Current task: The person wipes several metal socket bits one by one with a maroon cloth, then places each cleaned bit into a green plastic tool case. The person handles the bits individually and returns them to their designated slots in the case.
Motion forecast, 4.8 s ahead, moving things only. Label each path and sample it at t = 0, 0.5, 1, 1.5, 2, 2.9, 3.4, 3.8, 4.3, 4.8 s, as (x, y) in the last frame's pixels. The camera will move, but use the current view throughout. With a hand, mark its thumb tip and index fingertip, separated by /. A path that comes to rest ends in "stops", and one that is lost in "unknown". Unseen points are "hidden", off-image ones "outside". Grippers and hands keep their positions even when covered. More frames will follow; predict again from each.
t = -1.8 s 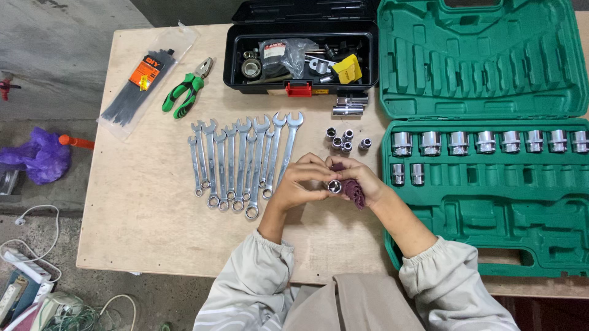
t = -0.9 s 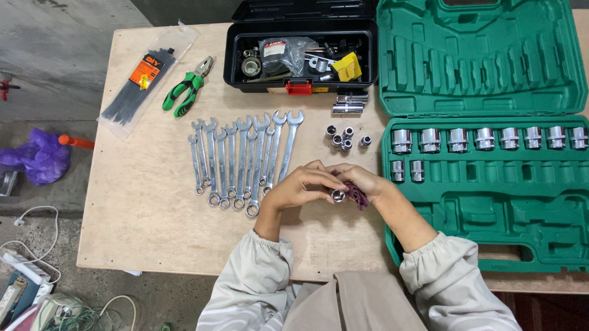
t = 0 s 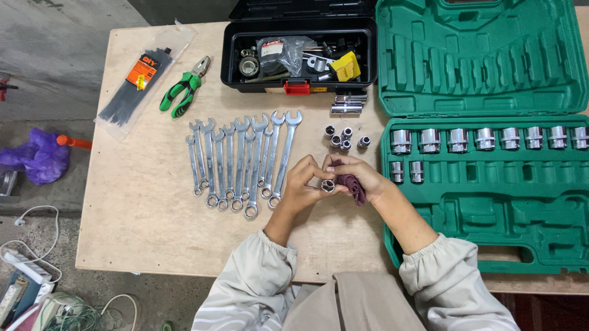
chrome socket bit: (328, 185) (328, 185) (333, 178) (331, 181) (326, 185) (313, 158) (329, 184) (332, 188) (332, 187) (338, 192)
maroon cloth: (351, 184) (351, 183) (352, 181) (351, 184) (348, 184) (347, 171) (356, 180) (343, 176) (338, 182) (357, 191)
left hand: (342, 192)/(330, 175) (346, 194)/(336, 172) (336, 187)/(333, 167) (338, 190)/(332, 166) (342, 198)/(324, 176) (326, 165)/(310, 150) (331, 187)/(327, 165) (332, 187)/(330, 174) (332, 191)/(329, 175) (333, 195)/(336, 179)
right hand: (331, 167)/(330, 172) (338, 163)/(328, 164) (338, 164)/(330, 168) (336, 168)/(328, 170) (331, 170)/(329, 176) (334, 163)/(333, 153) (344, 175)/(334, 169) (337, 184)/(341, 172) (333, 183)/(334, 173) (341, 187)/(329, 179)

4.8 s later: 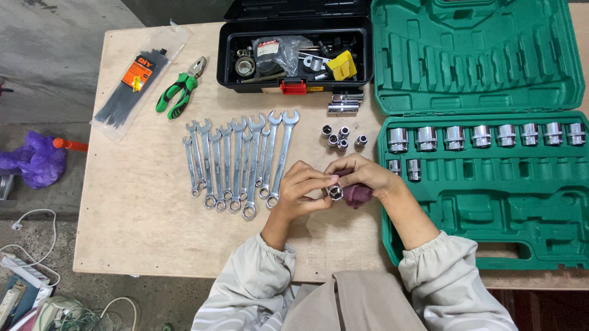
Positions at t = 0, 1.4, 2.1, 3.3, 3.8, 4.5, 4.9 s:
chrome socket bit: (335, 191) (312, 160) (314, 154) (301, 148) (307, 149) (314, 157) (319, 159)
maroon cloth: (354, 190) (342, 168) (344, 162) (336, 170) (347, 156) (344, 162) (347, 168)
left hand: (330, 195)/(333, 179) (307, 154)/(309, 161) (319, 162)/(310, 152) (305, 154)/(294, 143) (312, 156)/(301, 140) (315, 156)/(313, 152) (322, 169)/(319, 160)
right hand: (339, 186)/(327, 179) (330, 163)/(329, 153) (335, 152)/(331, 147) (326, 164)/(323, 155) (338, 149)/(336, 139) (331, 161)/(331, 151) (334, 159)/(333, 152)

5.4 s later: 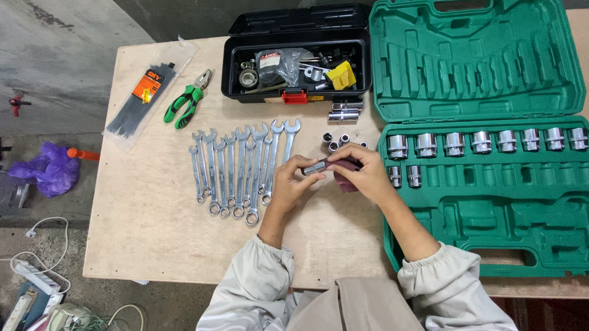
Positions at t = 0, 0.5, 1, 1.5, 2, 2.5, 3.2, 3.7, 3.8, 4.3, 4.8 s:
chrome socket bit: (314, 167) (308, 161) (313, 165) (318, 164) (305, 161) (320, 158) (313, 152) (311, 150) (306, 148) stops
maroon cloth: (345, 174) (342, 161) (333, 160) (335, 151) (325, 161) (330, 159) (331, 158) (328, 158) (327, 158) (317, 158) (314, 158)
left hand: (322, 176)/(314, 163) (314, 168)/(305, 156) (321, 169)/(311, 159) (325, 170)/(315, 157) (314, 163)/(305, 155) (323, 167)/(314, 153) (318, 163)/(308, 147) (309, 157)/(304, 146) (303, 155)/(301, 144) (301, 157)/(299, 144) (302, 161)/(304, 149)
right hand: (332, 169)/(332, 161) (343, 151)/(338, 140) (331, 168)/(333, 138) (338, 151)/(335, 141) (328, 171)/(317, 148) (341, 158)/(328, 147) (342, 154)/(329, 145) (339, 163)/(327, 145) (339, 164)/(327, 146) (335, 175)/(312, 152) (336, 174)/(315, 164)

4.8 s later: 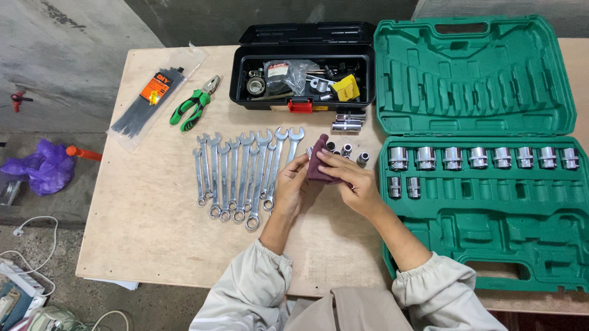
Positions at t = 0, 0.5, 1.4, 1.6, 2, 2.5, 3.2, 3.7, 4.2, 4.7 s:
chrome socket bit: (310, 153) (309, 157) (311, 156) (307, 154) (309, 157) (317, 158) (315, 158) (319, 163) stops
maroon cloth: (321, 163) (322, 162) (320, 172) (319, 171) (322, 167) (325, 171) (327, 171) stops
left hand: (307, 166)/(309, 155) (311, 168)/(311, 158) (309, 165)/(312, 154) (305, 163)/(305, 155) (308, 164)/(313, 159) (310, 163)/(316, 160) (312, 164)/(317, 159) (311, 165)/(315, 149) (315, 167)/(316, 153) (317, 171)/(321, 157)
right hand: (342, 180)/(322, 168) (343, 176)/(323, 166) (339, 180)/(320, 167) (329, 189)/(315, 164) (329, 179)/(323, 163) (328, 184)/(322, 171) (330, 181)/(322, 173) (339, 176)/(326, 168) stops

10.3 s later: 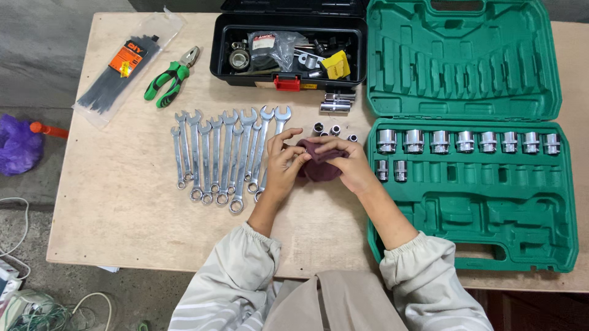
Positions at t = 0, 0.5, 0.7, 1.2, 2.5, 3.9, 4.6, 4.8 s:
maroon cloth: (320, 161) (320, 168) (320, 171) (320, 167) (325, 164) (327, 180) (320, 161) (320, 164)
right hand: (322, 157)/(317, 150) (321, 158)/(314, 146) (323, 157)/(317, 143) (323, 156)/(316, 142) (336, 143)/(318, 139) (325, 146)/(313, 158) (310, 162)/(315, 141) (311, 163)/(312, 145)

